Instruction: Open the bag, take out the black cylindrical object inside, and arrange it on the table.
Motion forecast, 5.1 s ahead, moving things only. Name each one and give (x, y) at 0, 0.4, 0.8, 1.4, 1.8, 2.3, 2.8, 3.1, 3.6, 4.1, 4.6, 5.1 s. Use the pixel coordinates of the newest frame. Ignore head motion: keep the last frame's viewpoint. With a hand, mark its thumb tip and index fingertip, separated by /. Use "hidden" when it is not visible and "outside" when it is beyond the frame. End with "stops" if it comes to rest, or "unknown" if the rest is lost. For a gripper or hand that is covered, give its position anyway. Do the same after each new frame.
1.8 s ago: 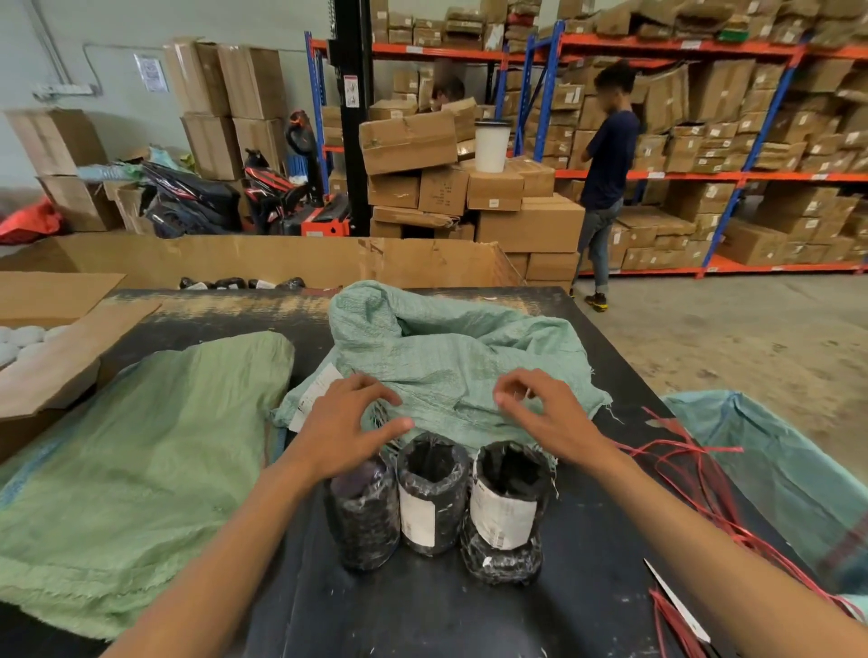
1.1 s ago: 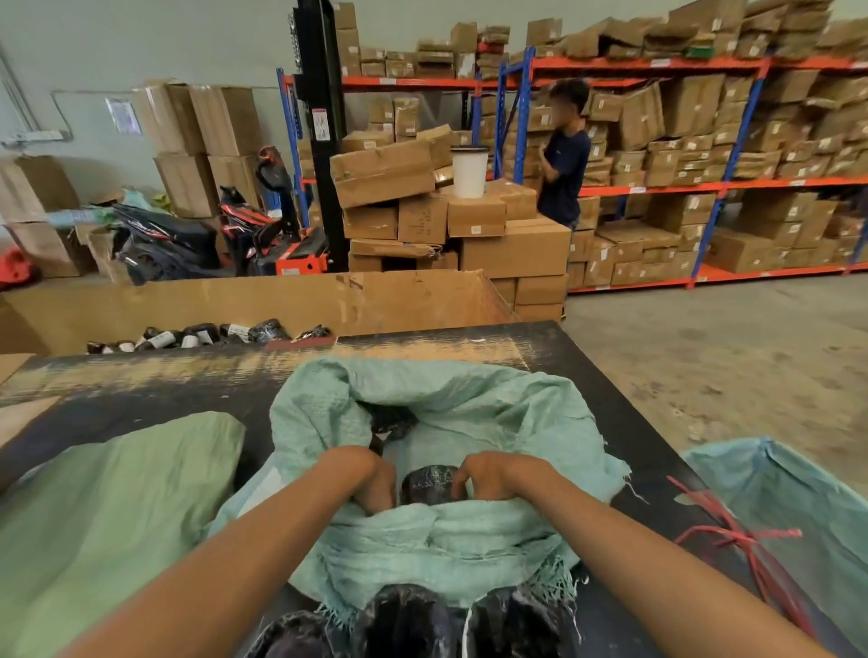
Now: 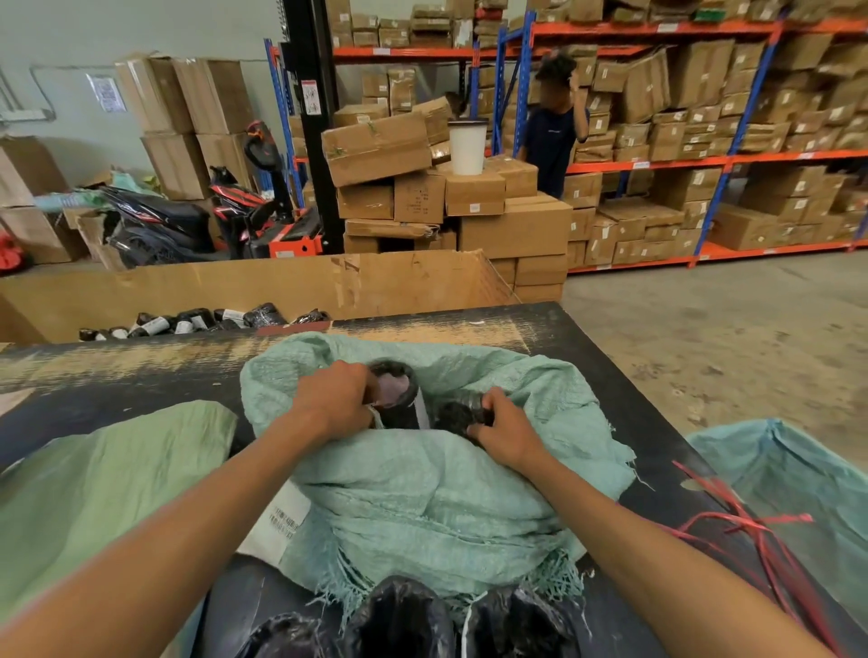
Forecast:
black cylinder with pink lining: (397, 397) (394, 383) (366, 281) outside outside outside outside stops
black plastic-wrapped cylinder: (461, 414) (458, 375) (473, 319) outside outside outside outside stops
short black cylinder with white wrap: hidden hidden hidden hidden hidden hidden hidden hidden hidden hidden (361, 419) (374, 400)
small black wrapped cylinder with white patch: hidden hidden hidden hidden hidden hidden hidden hidden hidden hidden (388, 426) (428, 412)
left hand: (364, 402)/(379, 395) (389, 396)/(373, 397) (348, 295)/(337, 275) outside outside outside outside (440, 464)/(434, 448) (407, 474)/(401, 464) (377, 450)/(365, 434) (365, 430)/(348, 422) (371, 388)/(374, 382)
right hand: (470, 428)/(485, 413) (463, 387)/(489, 369) (492, 322)/(515, 313) outside outside outside outside (490, 442)/(488, 448) (468, 480)/(453, 482) (416, 430)/(394, 395) (393, 430)/(386, 398) (436, 416)/(421, 389)

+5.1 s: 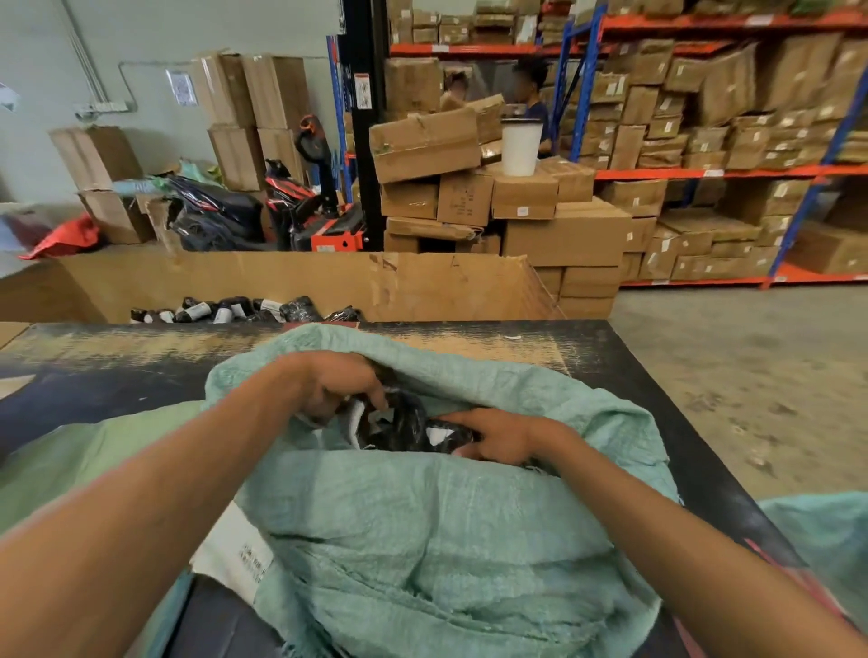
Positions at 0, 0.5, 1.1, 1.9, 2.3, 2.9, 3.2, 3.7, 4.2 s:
short black cylinder with white wrap: (387, 421) (381, 387) outside outside outside outside stops
small black wrapped cylinder with white patch: (448, 437) (482, 386) outside outside outside outside stops
left hand: (377, 414)/(384, 403) (365, 329)/(375, 367) outside outside outside outside (393, 473)/(398, 448) (391, 470)/(373, 484) (374, 510)/(352, 488)
right hand: (453, 450)/(440, 414) (486, 425)/(480, 370) outside outside outside outside (491, 455)/(475, 454) (441, 525)/(428, 510) (451, 566)/(444, 544)

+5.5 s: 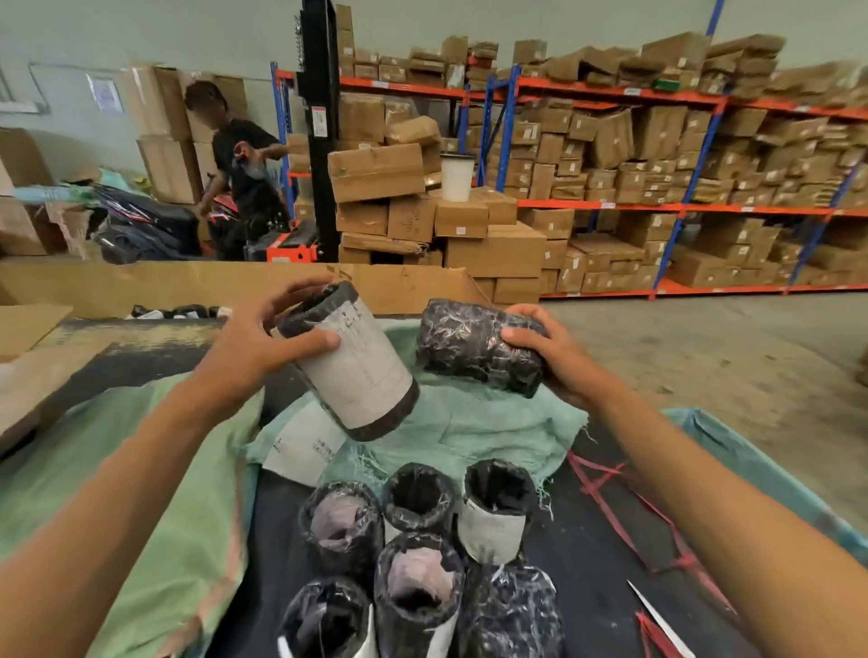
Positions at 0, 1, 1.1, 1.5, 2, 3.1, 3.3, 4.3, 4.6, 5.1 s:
black cylinder with wide white label: (353, 360) outside outside outside stops
black plastic-wrapped cylinder: (479, 347) outside outside outside stops
black cylinder with wide white label: hidden hidden hidden hidden hidden hidden hidden (416, 297) (416, 313) (438, 406)
crumpled black wrapped cylinder: hidden hidden hidden hidden hidden (457, 427) (454, 410) (491, 313) (482, 312) (544, 423)
left hand: (340, 341)/(338, 280) outside outside (335, 639)/(352, 577) (445, 367)/(434, 372) (354, 424)/(349, 410) (358, 424)/(347, 385) (401, 302)/(393, 287) (397, 312)/(396, 294) (415, 410)/(418, 372)
right hand: (499, 337)/(501, 319) outside outside (399, 614)/(401, 567) (466, 374)/(457, 378) (460, 424)/(457, 418) (453, 413)/(448, 396) (512, 306)/(510, 303) (509, 298)/(501, 304) (568, 407)/(566, 423)

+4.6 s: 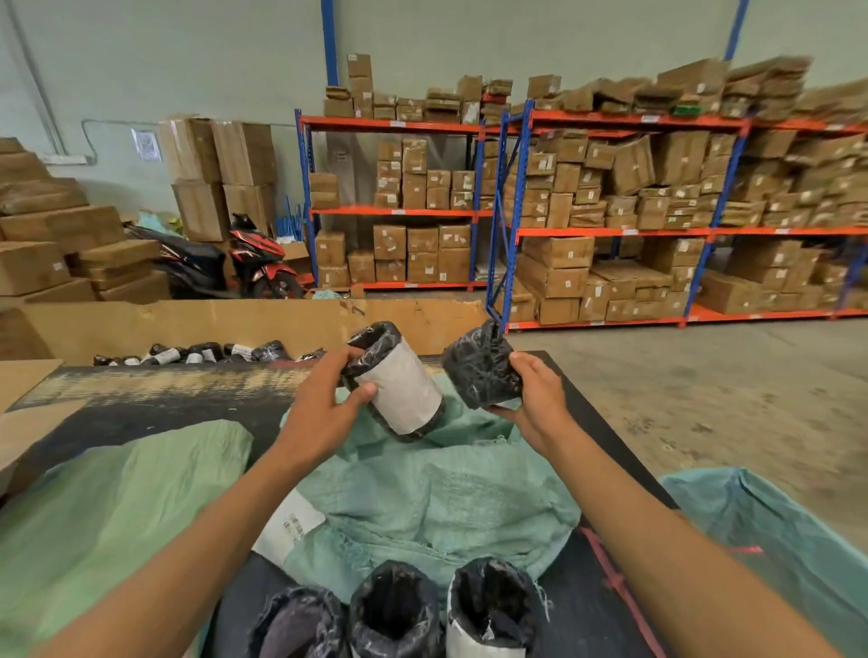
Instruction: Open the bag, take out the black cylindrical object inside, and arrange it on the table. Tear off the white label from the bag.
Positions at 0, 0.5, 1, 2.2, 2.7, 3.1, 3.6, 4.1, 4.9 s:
black cylinder with wide white label: (396, 380) (381, 549) outside outside hidden hidden hidden hidden hidden
crumpled black wrapped cylinder: (481, 366) (546, 525) hidden outside outside hidden hidden hidden hidden
left hand: (373, 380)/(372, 359) (344, 563)/(354, 501) outside outside (415, 505)/(410, 446) (339, 588)/(382, 506) (342, 465)/(312, 419) (358, 491)/(342, 451) (377, 415)/(362, 407)
right hand: (508, 355)/(500, 361) (570, 521)/(568, 544) outside outside (447, 507)/(439, 436) (478, 575)/(461, 516) (499, 468)/(531, 438) (513, 492)/(513, 460) (407, 451)/(403, 426)

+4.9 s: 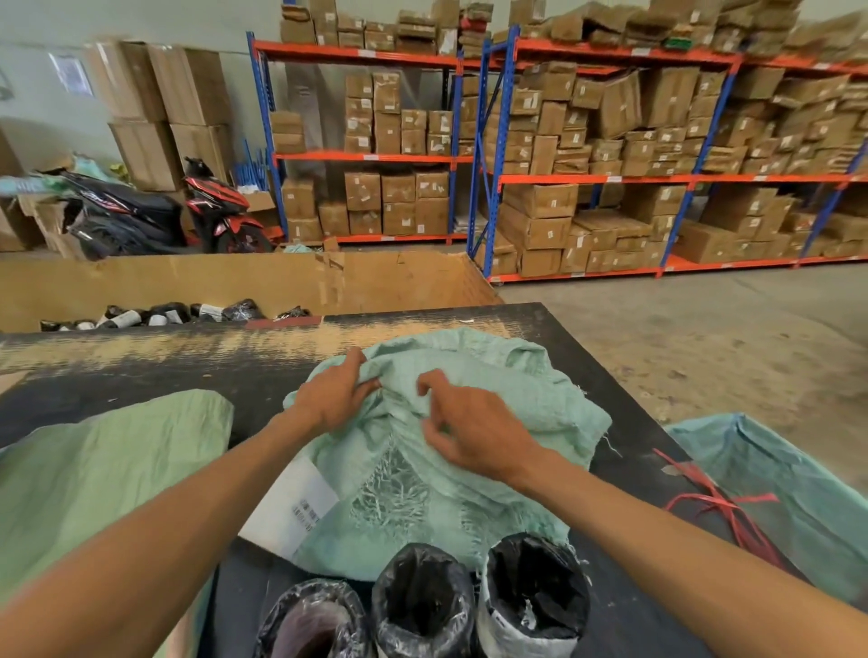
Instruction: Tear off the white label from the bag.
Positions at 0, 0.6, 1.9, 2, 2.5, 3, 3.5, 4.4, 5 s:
teal woven bag: (448, 448) (451, 431) (448, 414) (449, 415) (443, 420) (440, 430) (439, 431) (434, 431) (431, 427)
white paper label: (292, 506) (292, 506) (292, 506) (292, 506) (337, 468) (355, 502) (362, 506) (373, 493) (348, 466)
left hand: (379, 379)/(361, 371) (372, 396)/(380, 358) (296, 460)/(300, 463) (301, 454)/(307, 462) (309, 458)/(320, 468) (306, 464)/(316, 469) (305, 477)/(315, 477) (297, 488)/(299, 497) (284, 455)/(289, 464)
right hand: (422, 421)/(417, 393) (347, 487)/(360, 451) (388, 398)/(413, 400) (391, 413)/(416, 378) (310, 495)/(329, 453) (320, 490)/(331, 496) (332, 481)/(333, 492) (363, 455)/(368, 473) (354, 492)/(373, 481)

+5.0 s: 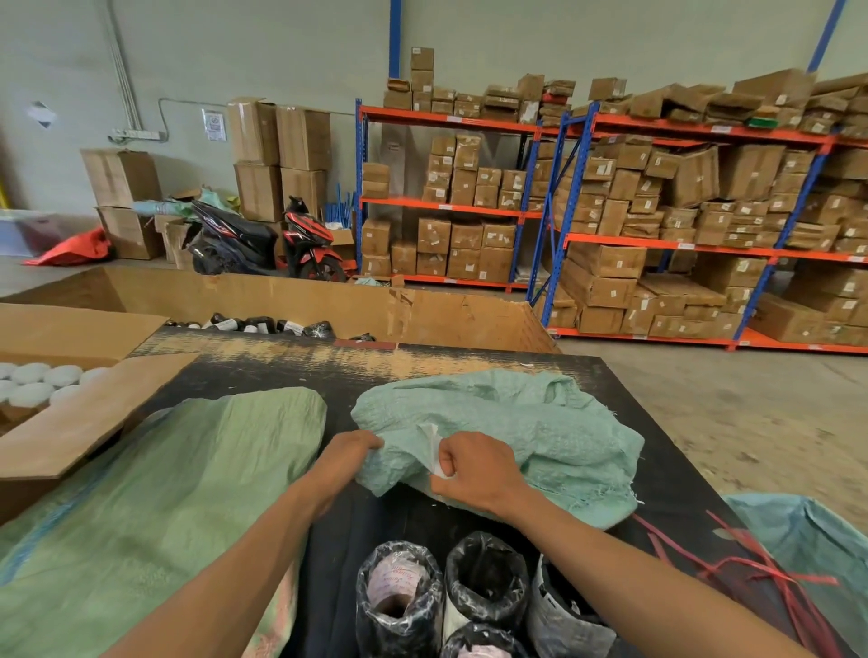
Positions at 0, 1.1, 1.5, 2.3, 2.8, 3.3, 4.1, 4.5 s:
teal woven bag: (502, 441) (500, 448) (496, 447) (492, 446) (491, 446) (490, 444) (477, 460) (476, 467)
white paper label: (435, 459) (421, 475) (416, 467) (412, 445) (413, 444) (410, 444) (426, 454) (457, 431)
left hand: (384, 443)/(385, 451) (372, 435)/(365, 432) (393, 453)/(394, 482) (384, 464)/(388, 473) (389, 451)/(398, 461) (378, 451)/(397, 460) (358, 486)/(361, 505) (350, 499)/(354, 516)
right hand: (436, 480)/(453, 474) (408, 483)/(420, 490) (412, 471)/(416, 480) (415, 454)/(419, 466) (415, 477)/(416, 480) (415, 476)/(415, 479) (457, 455)/(456, 461) (493, 419)/(496, 423)

